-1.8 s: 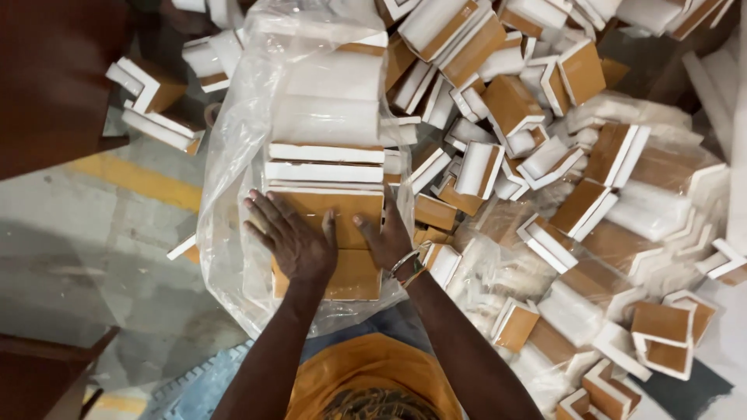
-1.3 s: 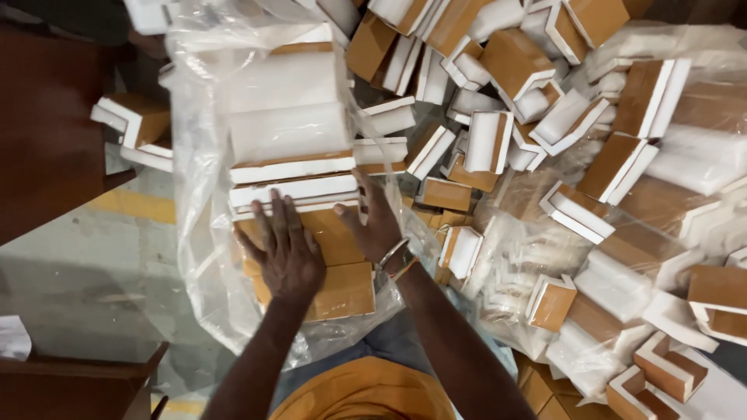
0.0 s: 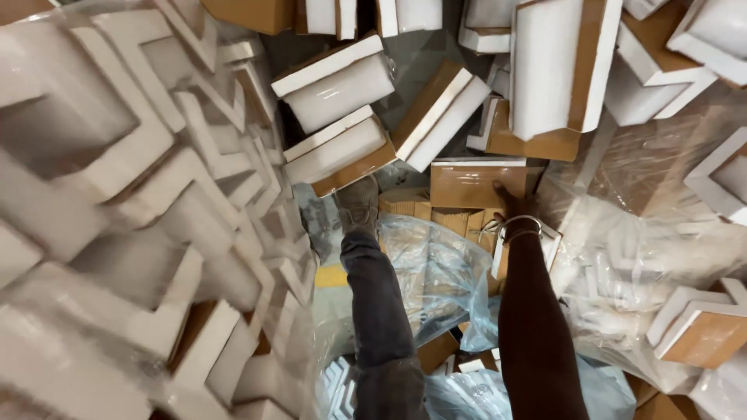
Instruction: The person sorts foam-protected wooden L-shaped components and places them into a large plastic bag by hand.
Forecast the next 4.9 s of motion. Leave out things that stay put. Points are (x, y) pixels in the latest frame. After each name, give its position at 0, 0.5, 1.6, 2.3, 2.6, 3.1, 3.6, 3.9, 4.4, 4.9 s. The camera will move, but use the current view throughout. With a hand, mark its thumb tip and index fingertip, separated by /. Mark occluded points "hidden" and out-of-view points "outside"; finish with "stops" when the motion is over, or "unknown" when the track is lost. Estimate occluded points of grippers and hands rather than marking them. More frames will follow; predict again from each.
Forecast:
large clear plastic bag: (152, 222) (152, 222) (152, 222) (152, 222) (152, 222) (152, 222) (152, 222) (152, 222) (168, 275) (67, 236)
brown L-shaped piece with white foam: (479, 184) (423, 224) outside outside outside outside outside outside outside outside
right hand: (494, 183)/(518, 186) (440, 236)/(477, 201) outside outside outside outside unknown

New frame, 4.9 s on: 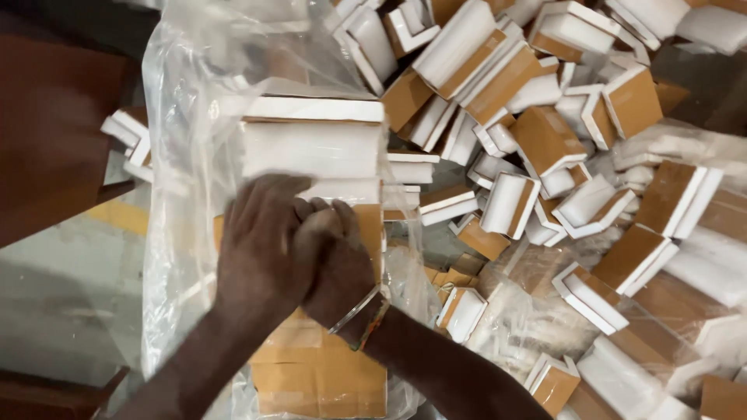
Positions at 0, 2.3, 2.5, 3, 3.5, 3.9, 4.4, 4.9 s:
large clear plastic bag: (274, 210) (274, 210) (274, 210) (274, 210) (274, 210) (274, 210) (274, 210) (238, 197)
brown L-shaped piece with white foam: (510, 205) (496, 168) (505, 169) (461, 102) (313, 162) (288, 164) (288, 171) (293, 171)
right hand: (287, 251)/(286, 201) (507, 188)/(533, 177) (518, 189)/(539, 167) (499, 114)/(499, 74) (315, 114)/(288, 113) (264, 152)/(273, 122) (267, 159)/(278, 126) (316, 96)/(301, 61)

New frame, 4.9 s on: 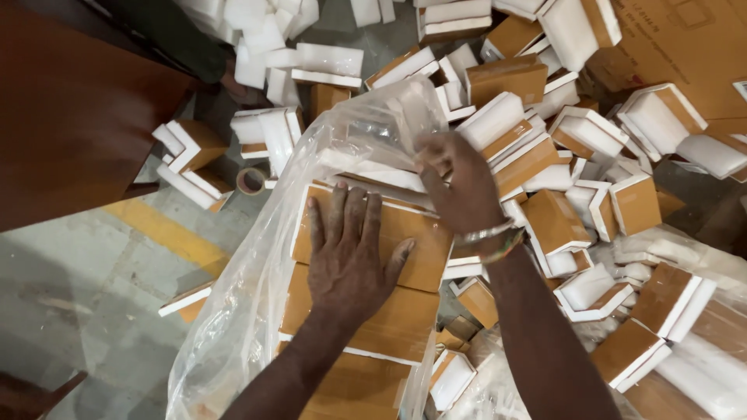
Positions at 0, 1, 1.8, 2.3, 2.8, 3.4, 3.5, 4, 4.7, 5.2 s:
large clear plastic bag: (315, 251) (299, 256) (297, 237) stops
brown L-shaped piece with white foam: (593, 292) (593, 292) (593, 292) (613, 266) (595, 227) (394, 149) (395, 148) (391, 153) (419, 113) (402, 153)
left hand: (412, 241)/(372, 190) (423, 242)/(383, 187) (415, 247)/(382, 194) (430, 236)/(405, 201) (418, 247)/(386, 194) (400, 247)/(363, 199) (399, 244)/(362, 195) (395, 242)/(374, 194) (399, 240)/(367, 195) (397, 241)/(362, 194)
right hand: (420, 172)/(415, 138) (298, 128)/(293, 95) (516, 292)/(518, 294) (606, 286)/(619, 302) (627, 271)/(636, 260) (460, 185)/(456, 195) (462, 174)/(455, 190) (448, 193)/(440, 184) (469, 187)/(480, 151) (434, 203)/(459, 141)

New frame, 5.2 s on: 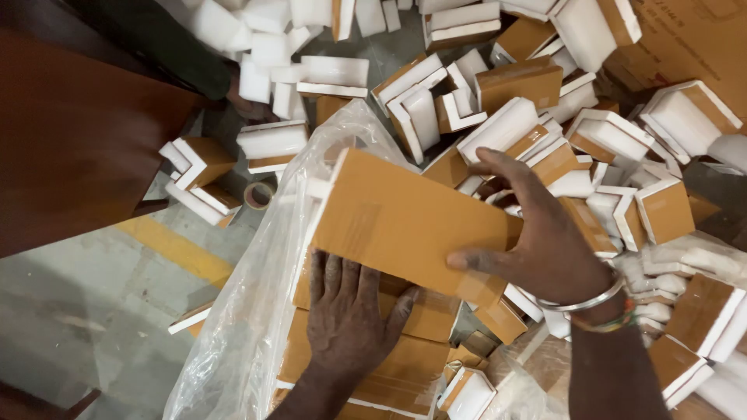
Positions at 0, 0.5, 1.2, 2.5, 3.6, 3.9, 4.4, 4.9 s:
brown L-shaped piece with white foam: (414, 228) (427, 166) (401, 175) (534, 217) (476, 322) (586, 325) (513, 320) (550, 306)
left hand: (413, 292)/(370, 239) (413, 289)/(377, 241) (408, 283)/(374, 238) (408, 280)/(375, 233) (399, 278)/(393, 236) (393, 275)/(389, 236) (392, 269)/(392, 231) (387, 272)/(384, 234)
right hand: (454, 257)/(481, 178) (471, 228)/(477, 143) (435, 250)/(429, 155) (549, 257)/(529, 240) (487, 353)/(475, 321) (558, 360)/(548, 328) (504, 355)/(494, 331) (531, 353)/(538, 315)

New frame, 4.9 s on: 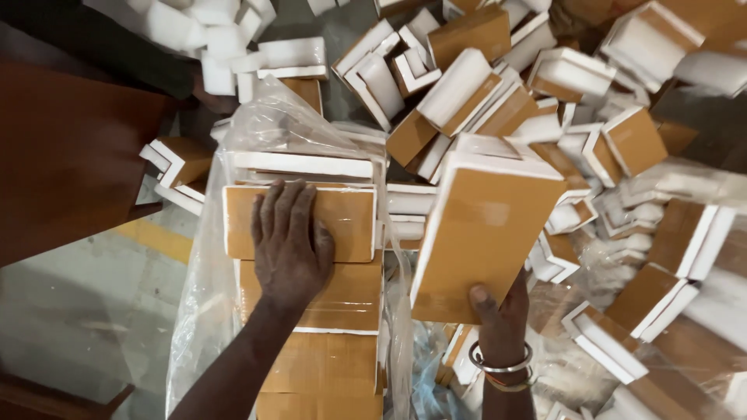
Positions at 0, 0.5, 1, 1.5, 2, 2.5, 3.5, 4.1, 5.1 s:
large clear plastic bag: (286, 251) (286, 251) (286, 251) (313, 266) (233, 353) (244, 329) (294, 270) (275, 344) (266, 309)
brown L-shaped piece with white foam: (482, 231) (348, 282) (327, 275) (336, 265) (344, 261) (336, 253) (353, 253) (351, 246) (346, 248)
left hand: (318, 223)/(306, 185) (303, 243)/(280, 205) (271, 239)/(267, 213) (229, 262)/(233, 272) (130, 381)/(146, 377) (94, 246)/(129, 237) (193, 365)/(199, 345) outside (356, 411)/(363, 401)
right hand: (480, 285)/(491, 250) (375, 336)/(403, 258) (349, 329)/(376, 238) (355, 320)/(376, 241) (358, 313)/(380, 232) (358, 308)/(377, 229) (355, 288)/(368, 211) (356, 288)/(374, 206) (355, 285)/(368, 203)

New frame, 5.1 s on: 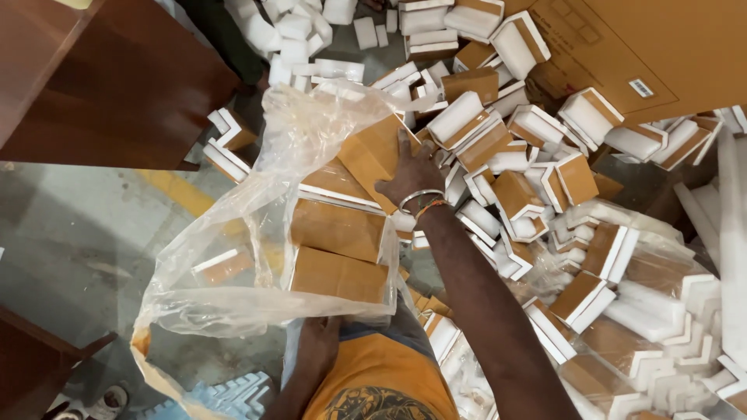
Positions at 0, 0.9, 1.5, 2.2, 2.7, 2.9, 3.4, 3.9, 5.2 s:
large clear plastic bag: (280, 222) (284, 233) (307, 230) (280, 250) (285, 275) (297, 261) (307, 263) (314, 267) (304, 268)
brown L-shaped piece with white foam: (379, 159) (374, 159) (372, 161) (348, 177) (308, 287) (309, 293) (304, 299) (311, 304) (318, 291)
left hand: (339, 315)/(342, 315) (354, 307)/(352, 306) (316, 386)/(319, 396) (240, 337)/(254, 334) (244, 414)/(266, 376) (334, 385)/(306, 363) (340, 395)/(341, 373) (318, 385)/(323, 372) (313, 379)/(325, 377)
right hand: (377, 190)/(404, 129) (371, 186)/(395, 124) (368, 188)/(392, 125) (362, 219)/(370, 156) (333, 302)/(326, 241) (331, 303)/(323, 251) (332, 337)/(316, 278) (329, 338)/(310, 282) (337, 297)/(291, 255)

